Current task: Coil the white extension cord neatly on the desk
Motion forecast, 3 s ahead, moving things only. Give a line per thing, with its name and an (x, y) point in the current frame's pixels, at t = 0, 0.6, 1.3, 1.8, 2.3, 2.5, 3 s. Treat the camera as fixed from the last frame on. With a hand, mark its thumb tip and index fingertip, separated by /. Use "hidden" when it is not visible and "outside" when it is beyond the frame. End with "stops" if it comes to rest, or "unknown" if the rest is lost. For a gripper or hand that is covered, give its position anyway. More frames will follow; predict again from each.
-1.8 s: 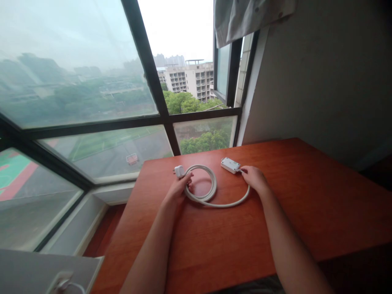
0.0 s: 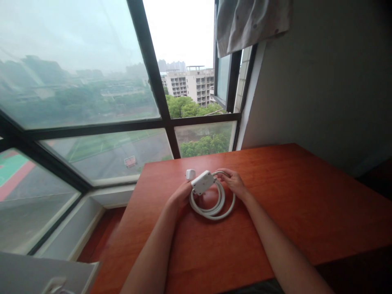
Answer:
white extension cord: (211, 195) (207, 196) (220, 190) (230, 189) (233, 189) (233, 189) (239, 183)
left hand: (201, 178)/(201, 185) (201, 185)/(208, 185) (210, 177)/(210, 178) (217, 176)/(217, 178) (218, 176)/(215, 177) (220, 181)/(217, 175) (226, 185)/(226, 178)
right hand: (218, 175)/(215, 173) (207, 175)/(204, 175) (229, 172)/(227, 177) (242, 174)/(240, 178) (247, 175)/(247, 177) (242, 176)/(246, 176) (247, 177)/(243, 171)

